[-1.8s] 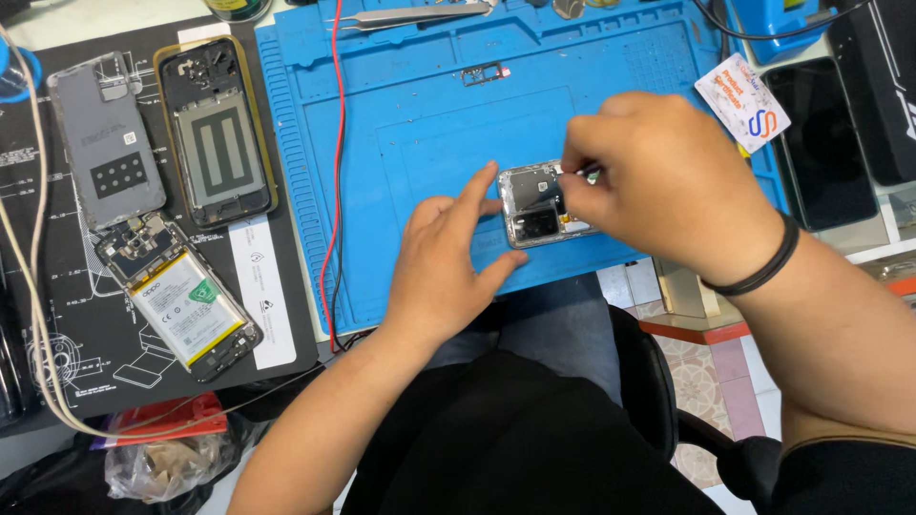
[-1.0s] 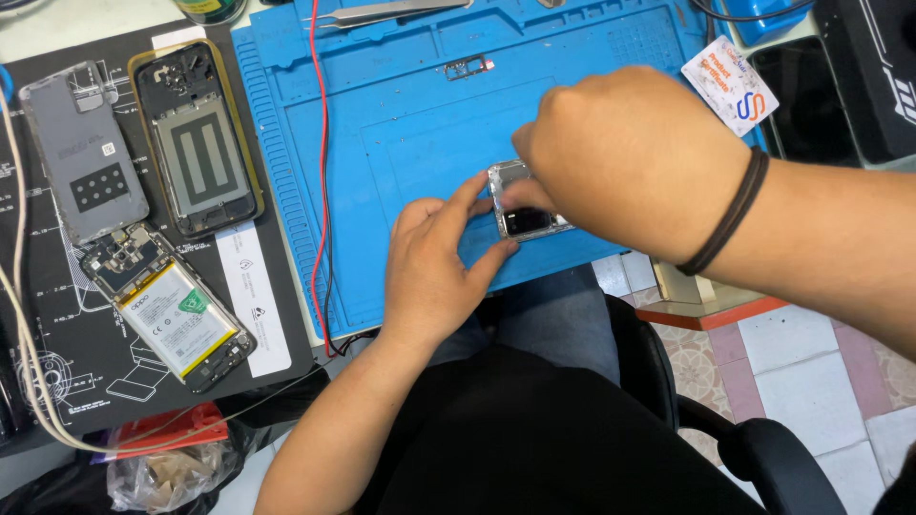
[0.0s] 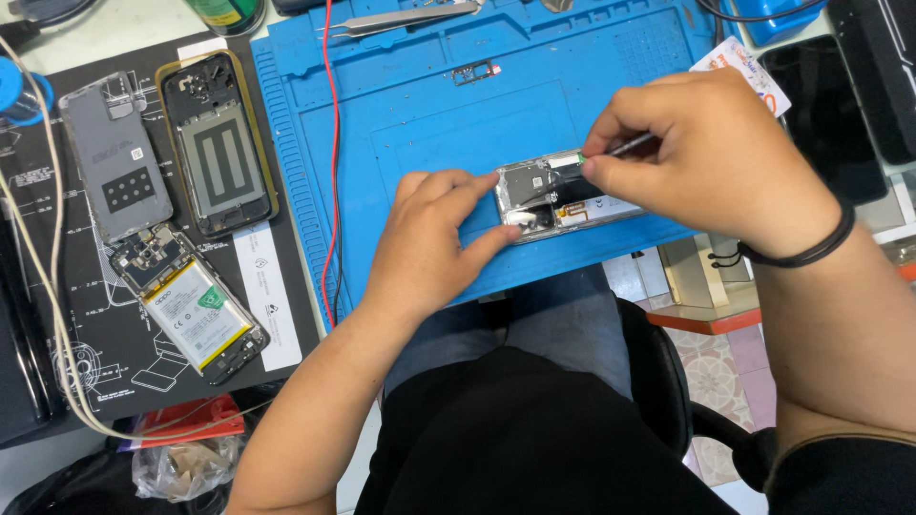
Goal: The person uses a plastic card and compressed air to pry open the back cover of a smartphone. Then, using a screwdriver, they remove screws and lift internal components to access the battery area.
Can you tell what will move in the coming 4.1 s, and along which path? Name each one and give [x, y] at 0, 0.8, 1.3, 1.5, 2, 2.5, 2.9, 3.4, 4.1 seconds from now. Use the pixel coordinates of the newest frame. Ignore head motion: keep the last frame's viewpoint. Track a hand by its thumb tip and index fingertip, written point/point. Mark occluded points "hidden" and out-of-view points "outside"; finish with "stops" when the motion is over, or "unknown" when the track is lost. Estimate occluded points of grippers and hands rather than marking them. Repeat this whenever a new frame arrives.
slim metal precision screwdriver: [608, 153] [571, 171] [562, 173] [563, 173] [544, 182] [536, 190] [591, 155] [613, 151] hidden
left hand: [512, 236]/[497, 179] [521, 252]/[502, 205] [522, 252]/[503, 205] [522, 252]/[503, 205] [523, 252]/[502, 205] [522, 252]/[501, 205] [503, 216]/[495, 206] [398, 101]/[390, 86] [516, 255]/[485, 163]
right hand: [587, 170]/[591, 150] [550, 181]/[564, 165] [547, 181]/[558, 165] [545, 183]/[560, 165] [546, 182]/[548, 170] [544, 191]/[537, 167] [583, 178]/[585, 155] [606, 161]/[613, 142] [533, 218]/[543, 200]

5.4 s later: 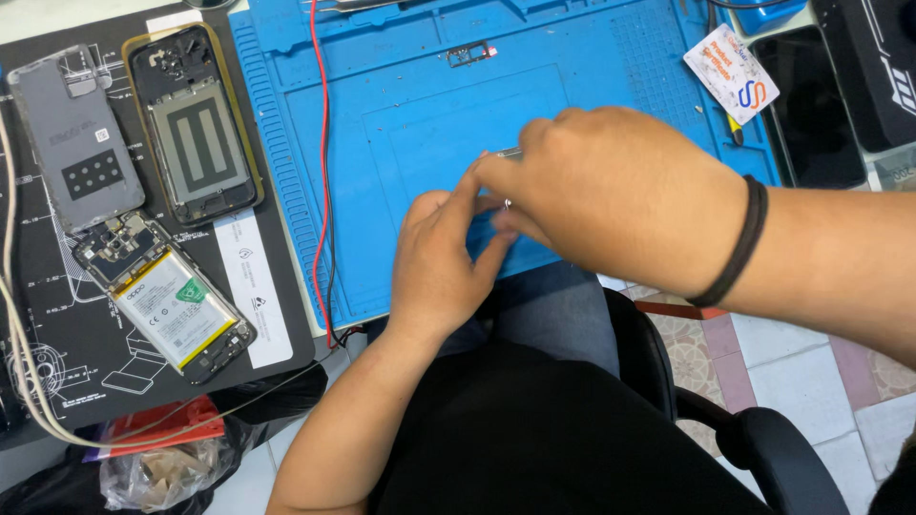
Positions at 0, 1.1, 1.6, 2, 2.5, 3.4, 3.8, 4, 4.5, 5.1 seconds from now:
slim metal precision screwdriver: hidden [595, 224] [611, 210] [598, 208] [585, 220] [564, 282] [599, 253] [624, 234] [582, 207] hidden
small black camera lens cover: [532, 206] [532, 206] [532, 206] [532, 206] [532, 206] [537, 192] [390, 68] [380, 97] stops
left hand: [512, 236]/[487, 161] [510, 241]/[500, 235] [489, 223]/[471, 232] [513, 247]/[500, 206] [518, 244]/[509, 208] [521, 214]/[517, 190] [380, 103]/[373, 86] [376, 122]/[354, 62] [516, 258]/[479, 152] [515, 270]/[483, 177]
right hand: [531, 210]/[505, 180] [590, 224]/[589, 219] [623, 204]/[624, 202] [600, 208]/[611, 196] [589, 234]/[613, 221] [558, 291]/[574, 287] [598, 266]/[612, 260] [622, 248]/[626, 224] [599, 219]/[602, 199] [588, 254]/[583, 226]

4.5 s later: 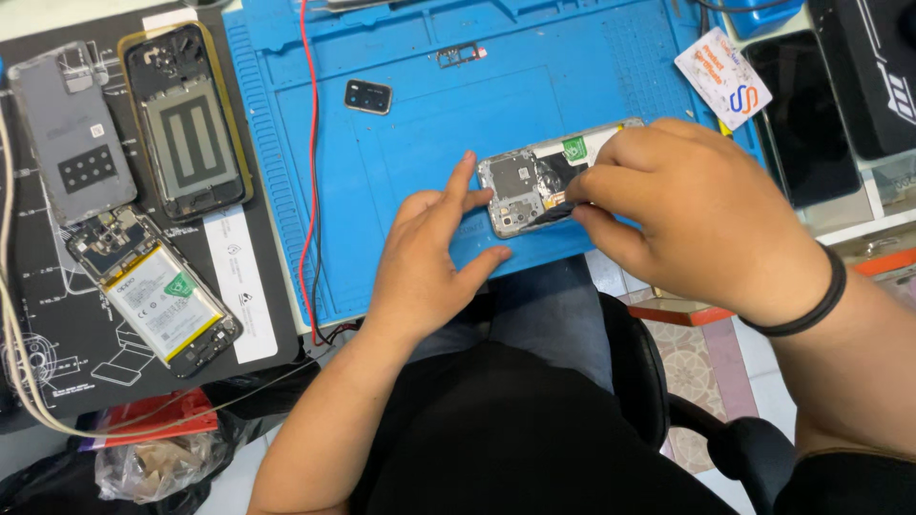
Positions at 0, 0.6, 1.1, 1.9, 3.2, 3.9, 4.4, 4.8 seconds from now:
slim metal precision screwdriver: [567, 209] hidden hidden hidden [579, 225] [608, 211] [630, 200] [723, 141]
left hand: [505, 259]/[467, 152] [504, 271]/[472, 178] [503, 279]/[470, 186] [509, 276]/[488, 202] [462, 220]/[432, 168] [529, 272]/[512, 205] [477, 227]/[470, 214] [399, 187]/[383, 182]
right hand: [583, 221]/[586, 201] [573, 256]/[566, 228] [569, 275]/[540, 247] [569, 273]/[520, 234] [595, 245]/[615, 232] [595, 263]/[574, 207] [649, 214]/[653, 192] [727, 142]/[740, 129]

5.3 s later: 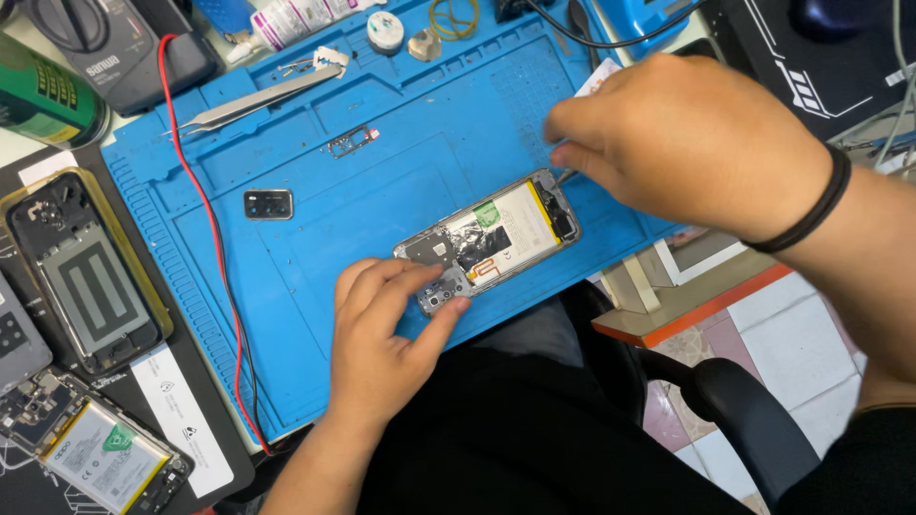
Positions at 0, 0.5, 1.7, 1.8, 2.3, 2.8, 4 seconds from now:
slim metal precision screwdriver: [572, 170] [587, 162] [623, 167] [628, 164] [591, 172] [595, 167] [640, 196]
left hand: [459, 304]/[433, 273] [496, 304]/[477, 263] [450, 296]/[406, 231] [463, 309]/[412, 230] [461, 311]/[411, 232] [468, 310]/[419, 238] [437, 312]/[384, 234]
right hand: [571, 159]/[576, 134] [599, 174]/[577, 123] [617, 168]/[626, 155] [617, 166]/[627, 152] [581, 160]/[583, 130] [604, 179]/[591, 130] [633, 197]/[647, 184]

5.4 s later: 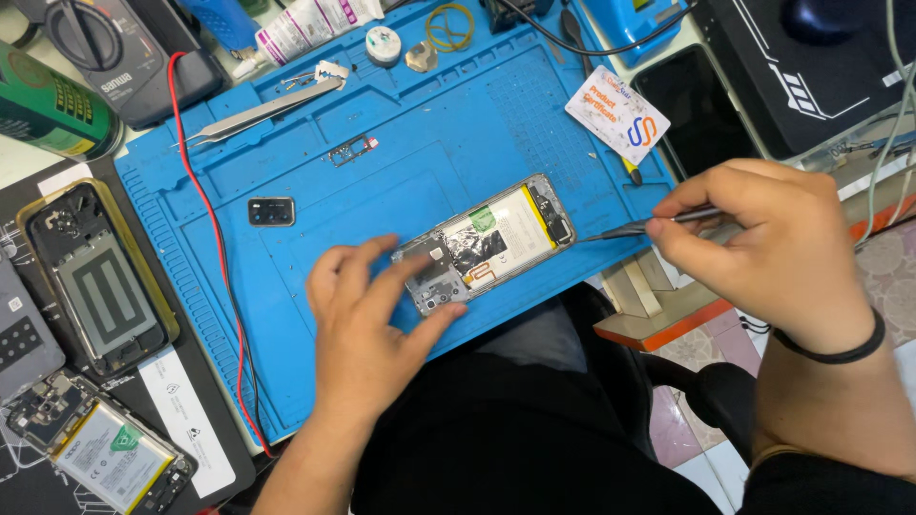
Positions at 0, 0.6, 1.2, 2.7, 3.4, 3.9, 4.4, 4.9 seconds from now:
slim metal precision screwdriver: [651, 226] [631, 232] [611, 225] [645, 219] [619, 231] [592, 237] [605, 235] [620, 230]
left hand: [459, 308]/[426, 263] [454, 312]/[391, 234] [454, 312]/[394, 237] [347, 276]/[327, 278] [444, 296]/[400, 250] [466, 314]/[401, 239] [466, 316]/[408, 246] [486, 309]/[462, 267]
right hand: [648, 227]/[660, 210] [630, 236]/[643, 227] [615, 249]/[598, 204] [637, 226]/[652, 208] [616, 237]/[637, 220] [612, 246]/[601, 223] [610, 263]/[606, 211] [632, 231]/[638, 211]

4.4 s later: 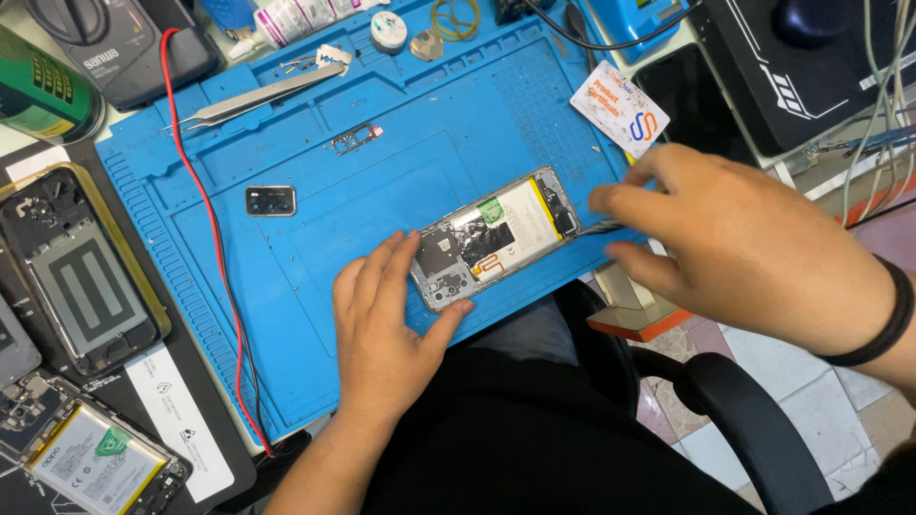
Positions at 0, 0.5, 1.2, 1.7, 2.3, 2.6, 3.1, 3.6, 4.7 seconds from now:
slim metal precision screwdriver: [607, 226] [619, 221] [624, 148] [573, 157] [569, 156] [578, 152] [635, 177] [617, 149] [630, 141]
left hand: [466, 308]/[409, 237] [490, 299]/[466, 258] [318, 265]/[288, 245] [454, 299]/[399, 243] [461, 308]/[385, 237] [461, 307]/[398, 239] [482, 292]/[446, 236] [461, 311]/[399, 236] [457, 303]/[408, 249]
right hand: [612, 253]/[607, 202] [631, 223]/[636, 203] [623, 146]/[637, 137] [572, 153]/[599, 140] [570, 165]/[552, 128] [585, 169]/[582, 127] [631, 180]/[641, 162] [615, 147]/[625, 136] [639, 155]/[641, 128]

